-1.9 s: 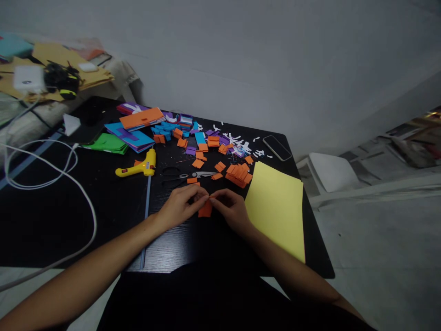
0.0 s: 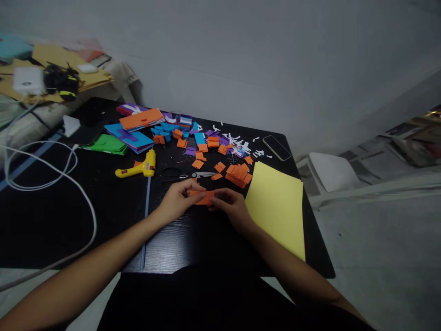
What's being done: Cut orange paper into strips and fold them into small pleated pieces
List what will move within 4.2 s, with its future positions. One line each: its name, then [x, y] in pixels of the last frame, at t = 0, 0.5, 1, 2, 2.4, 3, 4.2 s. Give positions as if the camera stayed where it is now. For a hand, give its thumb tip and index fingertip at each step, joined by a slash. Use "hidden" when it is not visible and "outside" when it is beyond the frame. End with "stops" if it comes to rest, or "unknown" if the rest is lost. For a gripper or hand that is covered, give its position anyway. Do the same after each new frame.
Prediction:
folded orange paper strip: [203, 198] [208, 203] [206, 201] [206, 206] [207, 208] [208, 208] [207, 203]

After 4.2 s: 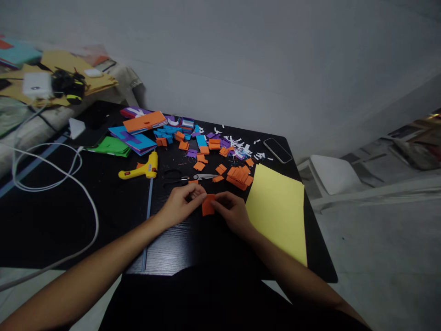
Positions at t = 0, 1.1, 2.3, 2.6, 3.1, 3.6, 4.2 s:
folded orange paper strip: [208, 205] [210, 207] [209, 214] [204, 214] [205, 213] [210, 212] [207, 206]
left hand: [206, 195]/[205, 197] [209, 198]/[208, 200] [210, 202]/[210, 206] [208, 201]/[207, 205] [207, 200]/[206, 204] [200, 198]/[199, 202] [201, 200]/[208, 193]

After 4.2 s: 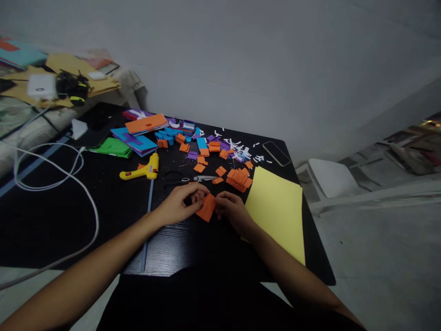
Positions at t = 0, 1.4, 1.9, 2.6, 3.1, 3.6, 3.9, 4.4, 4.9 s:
folded orange paper strip: [207, 208] [212, 199] [207, 210] [205, 228] [201, 219] [205, 224] [206, 224] [207, 217] [207, 214]
left hand: [201, 202]/[209, 195] [204, 201]/[208, 200] [204, 204]/[204, 207] [206, 211]/[204, 216] [202, 204]/[198, 208] [205, 209]/[204, 213] [200, 211]/[200, 215] [200, 202]/[204, 201] [203, 206]/[210, 201]
right hand: [215, 199]/[216, 201] [217, 195]/[214, 194] [215, 198]/[215, 198] [208, 212]/[210, 207] [212, 207]/[213, 202] [209, 210]/[210, 213] [210, 211]/[211, 214] [214, 204]/[216, 208] [214, 201]/[214, 205]

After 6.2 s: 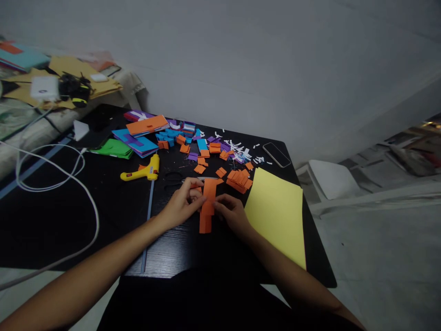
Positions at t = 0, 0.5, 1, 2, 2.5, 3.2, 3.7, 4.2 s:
folded orange paper strip: [207, 205] [209, 200] [208, 204] [208, 215] [208, 212] [209, 207] stops
left hand: [206, 197]/[204, 187] [209, 200]/[210, 198] [209, 200]/[210, 197] [207, 206]/[211, 201] [211, 205]/[210, 197] [209, 203]/[206, 195] stops
right hand: [212, 203]/[214, 205] [213, 203]/[214, 198] [213, 202]/[213, 199] [216, 198]/[217, 199] [216, 197]/[218, 198] [215, 198]/[215, 192] [213, 201]/[214, 195] [211, 203]/[215, 197]

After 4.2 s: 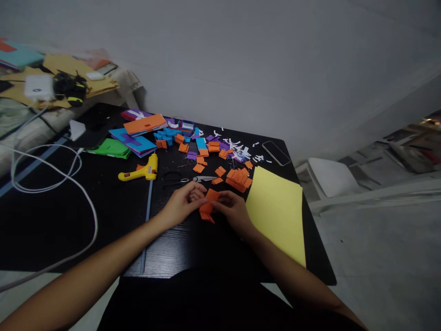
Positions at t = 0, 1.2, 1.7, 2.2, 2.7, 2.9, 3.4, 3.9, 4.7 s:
folded orange paper strip: [208, 205] [208, 210] [208, 212] [206, 213] [206, 214] [205, 214] [204, 218] [200, 226] [200, 219]
left hand: [208, 200]/[206, 193] [210, 204]/[207, 196] [210, 206]/[207, 197] [208, 208]/[207, 199] [207, 209]/[206, 199] [207, 210]/[207, 199] [208, 206]/[207, 202] [209, 203]/[205, 207] [205, 196]/[201, 202]
right hand: [210, 203]/[214, 197] [214, 196]/[212, 201] [213, 197]/[211, 199] [212, 200]/[212, 203] [212, 200]/[212, 203] [212, 200]/[211, 203] [210, 203]/[209, 206] [208, 207]/[208, 209] [214, 205]/[216, 207]

